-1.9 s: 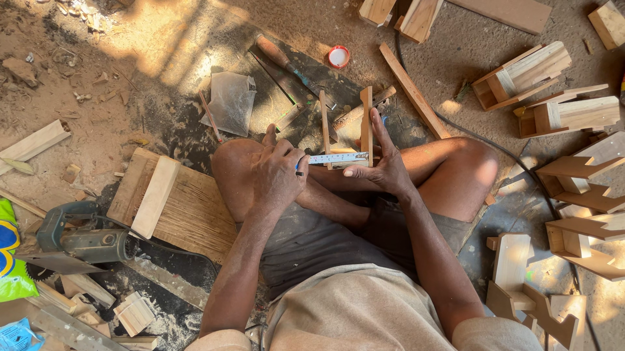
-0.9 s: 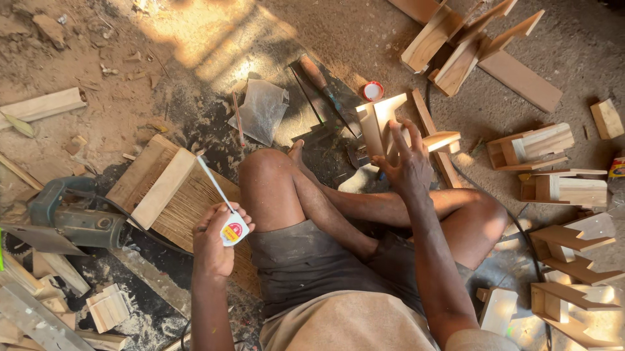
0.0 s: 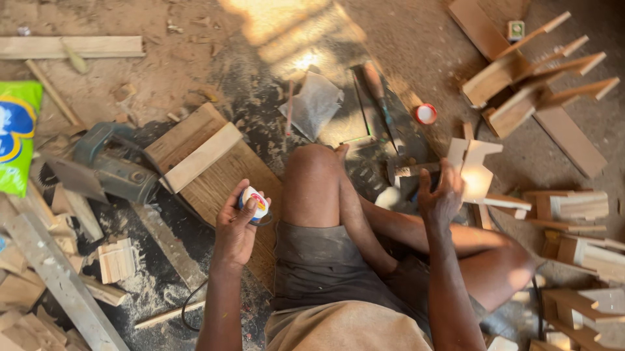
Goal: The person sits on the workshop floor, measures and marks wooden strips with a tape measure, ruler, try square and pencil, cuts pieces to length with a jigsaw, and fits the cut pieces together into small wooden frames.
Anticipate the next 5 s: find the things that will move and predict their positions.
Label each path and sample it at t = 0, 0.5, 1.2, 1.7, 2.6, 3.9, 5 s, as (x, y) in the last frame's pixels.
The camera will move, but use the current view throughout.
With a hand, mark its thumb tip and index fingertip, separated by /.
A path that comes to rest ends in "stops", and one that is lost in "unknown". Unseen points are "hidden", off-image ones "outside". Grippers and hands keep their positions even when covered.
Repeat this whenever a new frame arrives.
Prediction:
blue and white tape measure: (254, 204) (235, 187) (253, 156) (245, 168) (247, 142) (264, 139) (239, 155)
small wooden frame with notched sides: (471, 171) (454, 151) stops
pale flat wooden strip: (202, 158) (202, 158) (220, 149) (220, 157) stops
red and white pencil: (289, 107) (289, 107) (289, 107) (289, 107) (289, 107) (295, 98) (236, 126)
left hand: (252, 200)/(250, 182) (243, 183)/(241, 171) (220, 164)/(207, 142) (242, 172)/(246, 166) (204, 174)/(185, 174) (267, 159)/(243, 148) (271, 159)/(252, 150)
right hand: (422, 170)/(442, 157) (237, 210)/(219, 174) (248, 163)/(252, 149) (232, 179)/(229, 157) (244, 143)/(248, 138) (300, 110)/(294, 110) (224, 145)/(228, 142)

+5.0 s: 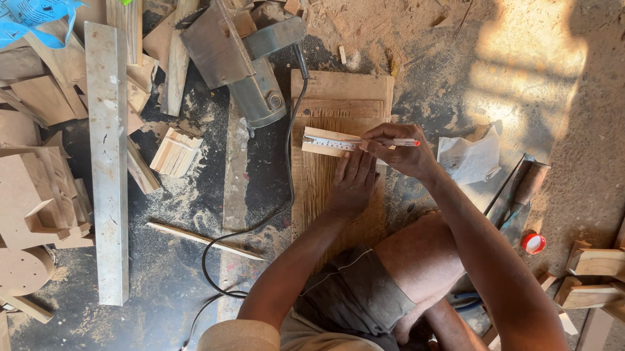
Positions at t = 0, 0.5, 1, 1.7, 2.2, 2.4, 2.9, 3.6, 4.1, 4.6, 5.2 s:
blue and white tape measure: (353, 146) (353, 147) (351, 146) (351, 147) (384, 167) (379, 177) (349, 225) (349, 214) stops
red and white pencil: (397, 142) (397, 142) (396, 141) (394, 141) (418, 130) (457, 151) (496, 258) (483, 246) (469, 234) (385, 173) (381, 161)
dark metal try square: (500, 192) (500, 192) (500, 192) (500, 192) (500, 192) (500, 192) (483, 209) (502, 186) (391, 159) (344, 134) (347, 124)
left hand: (378, 177)/(371, 154) (378, 179)/(373, 154) (378, 178)/(372, 153) (378, 178)/(371, 154) (376, 171)/(369, 152) (375, 178)/(374, 159) (333, 223)/(338, 211) (335, 220)/(327, 194) (410, 216)/(413, 207) (353, 173)/(352, 174) (350, 159)/(349, 166)
right hand: (365, 143)/(366, 138) (366, 144)/(367, 138) (364, 143)/(365, 138) (363, 144)/(365, 138) (405, 121)/(399, 115) (444, 135)/(437, 126) (478, 243)/(487, 238) (494, 218)/(510, 210) (433, 216)/(434, 195) (374, 182)/(375, 162) (367, 180)/(369, 158)

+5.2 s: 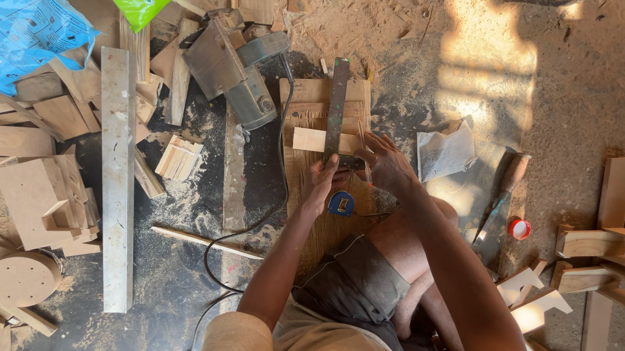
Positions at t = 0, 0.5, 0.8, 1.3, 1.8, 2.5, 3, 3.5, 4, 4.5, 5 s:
red and white pencil: (365, 153) (367, 157) (367, 156) (363, 170) (362, 171) (400, 139) (362, 129) (338, 128) (329, 118) (323, 118) (325, 114)
dark metal try square: (334, 127) (335, 125) (336, 125) (332, 125) (332, 121) (332, 122) (334, 117) (336, 105) (336, 97) stops
left hand: (337, 155)/(339, 164) (337, 154)/(326, 153) (338, 156)/(329, 155) (333, 157)/(336, 161) (344, 164)/(345, 143) (352, 165)/(357, 139) (347, 166)/(350, 142) (349, 166)/(350, 147) (348, 173)/(349, 152) (348, 177)/(344, 158) (344, 178)/(342, 160)
right hand: (355, 175)/(355, 154) (356, 175)/(357, 156) (357, 175)/(358, 158) (351, 179)/(354, 158) (350, 169)/(351, 153) (392, 131)/(391, 124) (351, 131)/(354, 130) (329, 137)/(334, 134) (326, 135)/(330, 128) (318, 134)/(327, 130) (317, 131)/(325, 128)

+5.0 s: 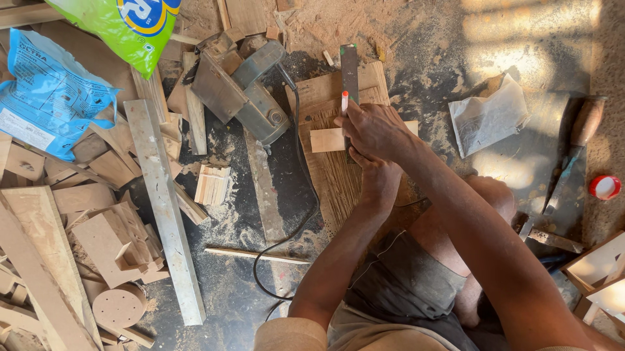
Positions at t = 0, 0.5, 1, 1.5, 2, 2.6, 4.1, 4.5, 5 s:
pale flat wooden strip: (339, 139) (339, 139) (339, 139) (339, 139) (339, 139) (339, 139) (365, 138) stops
red and white pencil: (345, 104) (337, 108) (416, 103) (436, 128) (522, 137) (515, 163) stops
dark metal try square: (350, 83) (349, 86) (350, 108) (377, 146) (432, 137) (431, 183) stops
grey-green corded power saw: (242, 90) (242, 90) (242, 90) (242, 90) (242, 90) (242, 90) (242, 90) (242, 90) (251, 105)
left hand: (380, 166)/(373, 148) (381, 173)/(372, 155) (376, 155)/(380, 129) (359, 197)/(366, 184) (398, 167)/(413, 157) (279, 73)/(264, 37) (381, 148)/(379, 120) (328, 110)/(314, 83) (280, 100)/(262, 74)
right hand: (340, 125)/(348, 119) (338, 129)/(345, 125) (404, 101)/(404, 100) (423, 129)/(424, 121) (523, 164)/(523, 130) (537, 201)/(553, 186) (478, 167)/(485, 159) (449, 165)/(459, 154) (460, 175)/(470, 160)

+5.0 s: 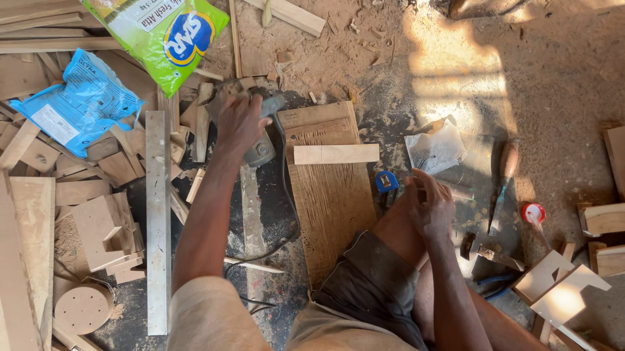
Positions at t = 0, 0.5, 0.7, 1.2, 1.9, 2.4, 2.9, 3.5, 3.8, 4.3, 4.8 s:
pale flat wooden strip: (336, 154) (336, 154) (336, 154) (338, 152) (297, 147) (293, 145) (287, 145) (282, 144) stops
grey-green corded power saw: (246, 124) (293, 231) (314, 224) (323, 214) (304, 223) (308, 182) (299, 176) stops
left hand: (270, 123)/(259, 102) (305, 244)/(300, 212) (320, 269)/(323, 229) (309, 165)/(305, 138) (264, 147)/(260, 136) (261, 144)/(259, 134) (263, 143)/(260, 133) stops
right hand: (406, 179)/(413, 169) (332, 200)/(318, 210) (344, 217)/(337, 219) (355, 214)/(344, 220) (327, 229)/(328, 215) (323, 177)/(326, 173) (319, 167)/(320, 164) (311, 164)/(314, 164) (314, 167)/(319, 167) stops

